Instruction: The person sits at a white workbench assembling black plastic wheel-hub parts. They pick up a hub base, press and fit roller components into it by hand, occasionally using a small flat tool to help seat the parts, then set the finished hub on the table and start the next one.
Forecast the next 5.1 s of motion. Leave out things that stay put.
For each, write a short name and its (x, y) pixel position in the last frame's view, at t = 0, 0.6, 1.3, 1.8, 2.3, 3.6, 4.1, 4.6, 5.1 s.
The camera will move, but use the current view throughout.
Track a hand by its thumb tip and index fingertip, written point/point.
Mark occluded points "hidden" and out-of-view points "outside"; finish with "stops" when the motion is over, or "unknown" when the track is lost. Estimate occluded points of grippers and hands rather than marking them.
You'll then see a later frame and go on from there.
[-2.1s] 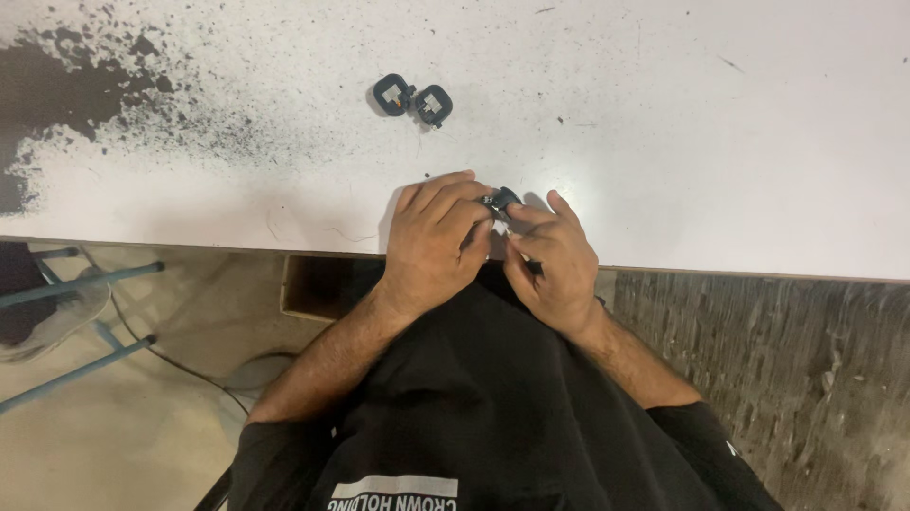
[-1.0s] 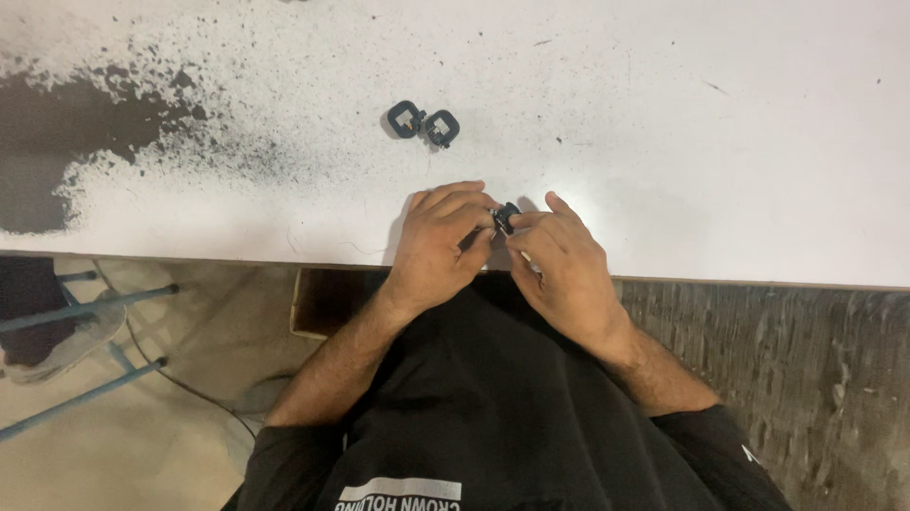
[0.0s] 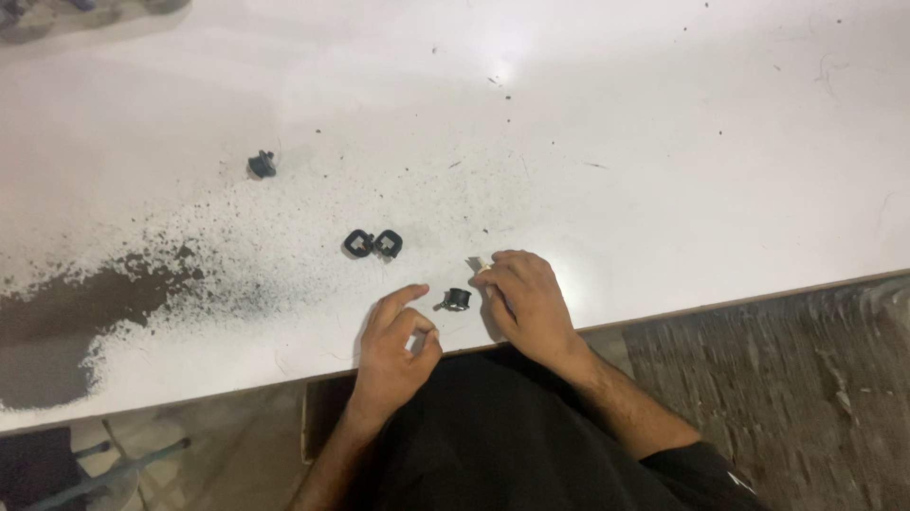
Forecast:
small flat blade tool with taped handle: (481, 265) (497, 268) (502, 271) (490, 272) (459, 270) (454, 286) (454, 285) (459, 286) (451, 333)
left hand: (433, 333)/(424, 333) (450, 335)/(444, 333) (428, 338)/(423, 335) (334, 414)/(324, 399) (471, 362)/(474, 339) (428, 311)/(423, 305) (420, 319)/(413, 314) (417, 325)/(407, 324) (420, 328)/(409, 328)
right hand: (491, 290)/(479, 278) (507, 290)/(496, 278) (512, 294)/(500, 283) (510, 302)/(490, 291) (461, 320)/(453, 282) (451, 325)/(452, 298) (448, 320)/(452, 298) (450, 318)/(450, 302) (440, 331)/(439, 322)

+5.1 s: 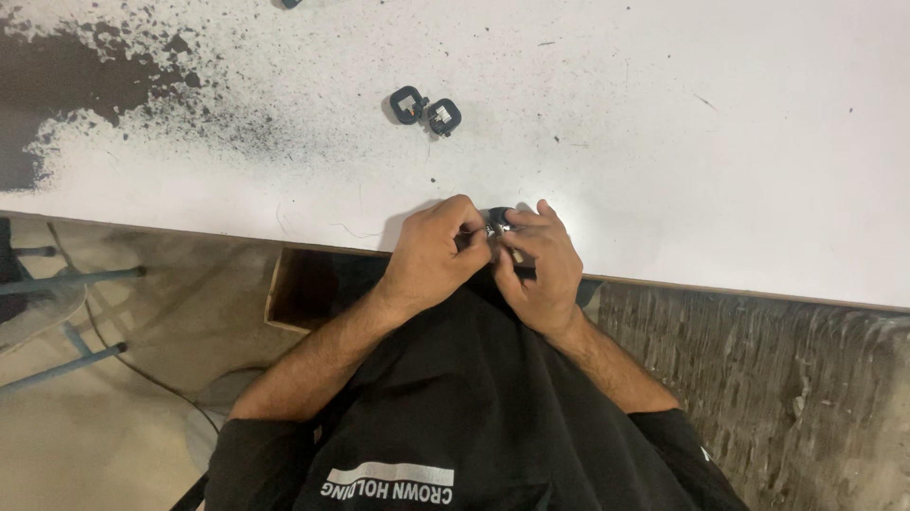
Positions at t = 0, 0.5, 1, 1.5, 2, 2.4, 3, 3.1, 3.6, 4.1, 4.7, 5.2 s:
black plastic hub: (498, 221) (497, 221) (681, 167) hidden hidden hidden hidden hidden hidden hidden hidden hidden
black plastic hub: (444, 116) (444, 116) (444, 116) (444, 116) (444, 116) (445, 130) (461, 183) (488, 215) (502, 231) (500, 226) stops
small flat blade tool with taped handle: (515, 253) (514, 256) (706, 185) (762, 204) (624, 198) (627, 200) (595, 200) (560, 204) (526, 208) (528, 208) (519, 252) (516, 260)
left hand: (481, 236)/(469, 233) (482, 236)/(474, 234) (407, 210)/(406, 201) (263, 193)/(258, 194) (416, 180)/(422, 143) (458, 146)/(448, 116) (469, 199)/(470, 167) (483, 234)/(496, 200) (495, 248)/(501, 232) (492, 245)/(495, 223) (491, 244)/(484, 230) (483, 241)/(485, 235)
right hand: (500, 246)/(508, 236) (498, 246)/(504, 237) (682, 184)/(712, 175) (755, 210)/(778, 202) (620, 205)/(633, 191) (629, 209)/(642, 195) (603, 220)/(596, 209) (562, 231)/(557, 215) (503, 252)/(517, 219) (498, 246)/(519, 220) (515, 254)/(526, 245) (504, 253)/(511, 248)

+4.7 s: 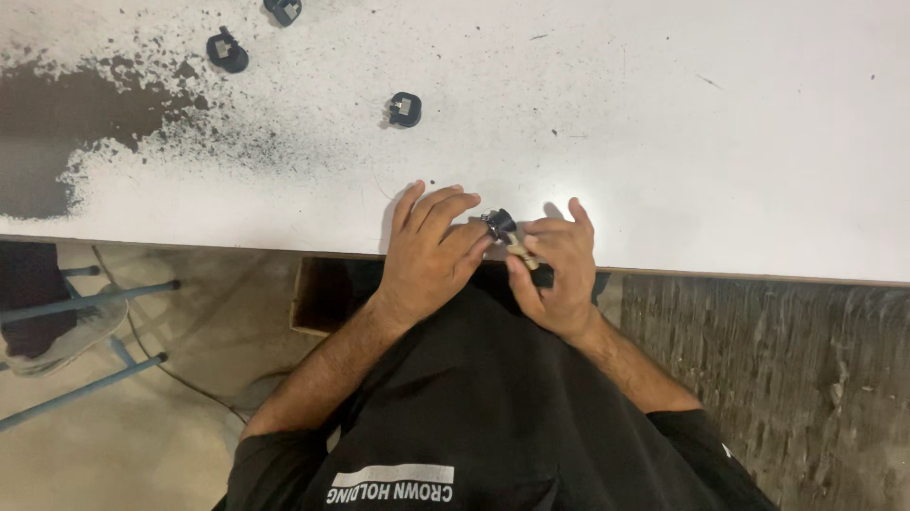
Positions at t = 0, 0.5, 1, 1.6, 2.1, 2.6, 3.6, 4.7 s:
small flat blade tool with taped handle: (519, 250) (516, 258) (516, 259) (504, 252) (498, 241) (529, 186) (518, 201) (514, 253)
left hand: (490, 244)/(482, 230) (483, 241)/(483, 235) (487, 239)/(487, 230) (479, 235)/(478, 231) (474, 234)/(477, 230) (461, 227)/(468, 194) (467, 225)/(465, 221) (481, 232)/(471, 228)
right hand: (515, 252)/(525, 242) (504, 252)/(510, 247) (506, 253)/(511, 248) (500, 256)/(505, 256) (500, 248)/(499, 245) (510, 239)/(520, 204) (496, 242)/(512, 216) (505, 251)/(513, 246)

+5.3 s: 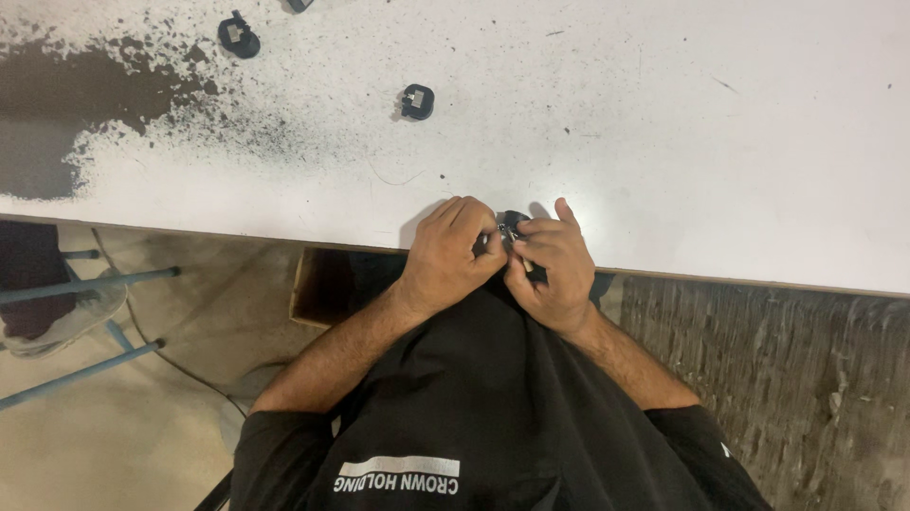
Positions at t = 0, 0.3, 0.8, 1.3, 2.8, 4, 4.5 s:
black plastic hub: (513, 226) (515, 221) (628, 157) stops
black plastic hub: (417, 102) (417, 102) (420, 108) (510, 218) stops
small flat blade tool with taped handle: (523, 258) (524, 256) (559, 210) (534, 188) (522, 256) (524, 245) (535, 197)
left hand: (495, 235)/(484, 232) (495, 233)/(486, 231) (426, 109)/(408, 83) (499, 235)/(503, 222) (494, 230)/(486, 228) (485, 234)/(479, 221) (479, 232)/(483, 226)
right hand: (513, 251)/(521, 247) (514, 244)/(520, 241) (566, 234)/(554, 224) (512, 240)/(523, 200) (512, 248)/(517, 241) (524, 246)/(520, 239) (506, 234)/(525, 208)

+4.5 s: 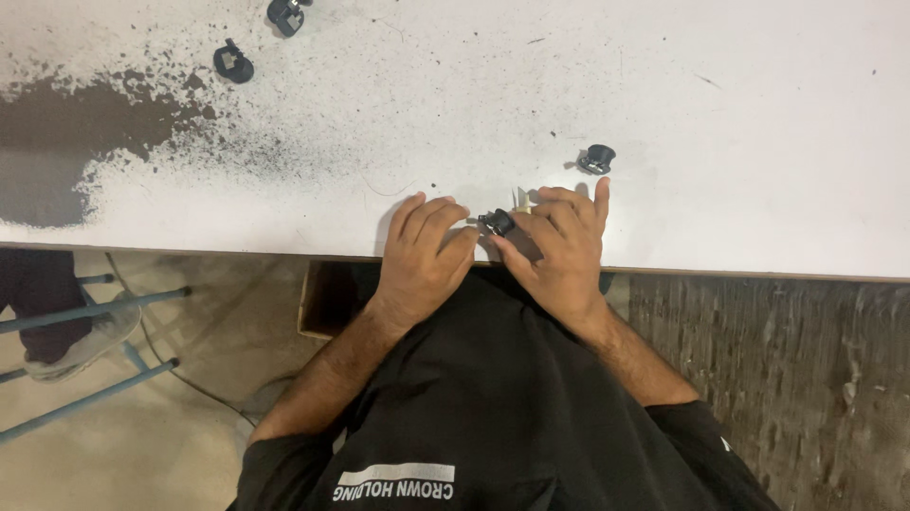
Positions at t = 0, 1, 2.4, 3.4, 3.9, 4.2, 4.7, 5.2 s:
black plastic hub: (496, 223) (488, 239) (548, 189) (588, 149) stops
small flat blade tool with taped handle: (522, 203) (511, 214) (557, 212) (535, 265) (538, 273) (535, 265) (532, 274) (525, 258)
left hand: (470, 240)/(472, 234) (473, 241)/(468, 232) (480, 224)/(477, 214) (497, 305)/(509, 305) (503, 316)/(513, 313) (508, 318)/(511, 307) (511, 325)/(509, 313) (497, 304)/(510, 296)
right hand: (496, 241)/(512, 215) (492, 258)/(502, 231) (553, 217)/(560, 211) (511, 312)/(521, 285) (515, 316)/(526, 299) (520, 304)/(528, 288) (519, 313)/(526, 296) (518, 293)/(520, 279)

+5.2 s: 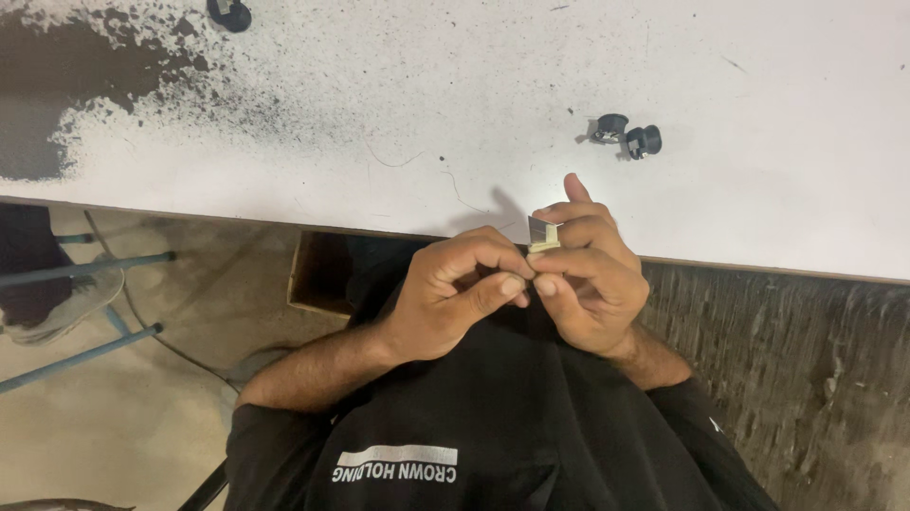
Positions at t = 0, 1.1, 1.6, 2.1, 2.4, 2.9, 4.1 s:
black plastic hub: (229, 13) (221, 2) (519, 205) (530, 203) (525, 201) stops
small flat blade tool with taped handle: (543, 238) (563, 156) (547, 173) (541, 169) (563, 168) (534, 240) (525, 230)
left hand: (513, 285)/(526, 278) (245, 8)/outside (524, 227)/(518, 175) (512, 208)/(520, 193) (503, 214)/(501, 202) stops
right hand: (533, 274)/(537, 261) (555, 188)/(555, 173) (535, 233)/(536, 186) (512, 216)/(529, 181) (520, 222)/(543, 186) (525, 233)/(534, 229) (523, 234)/(531, 237)

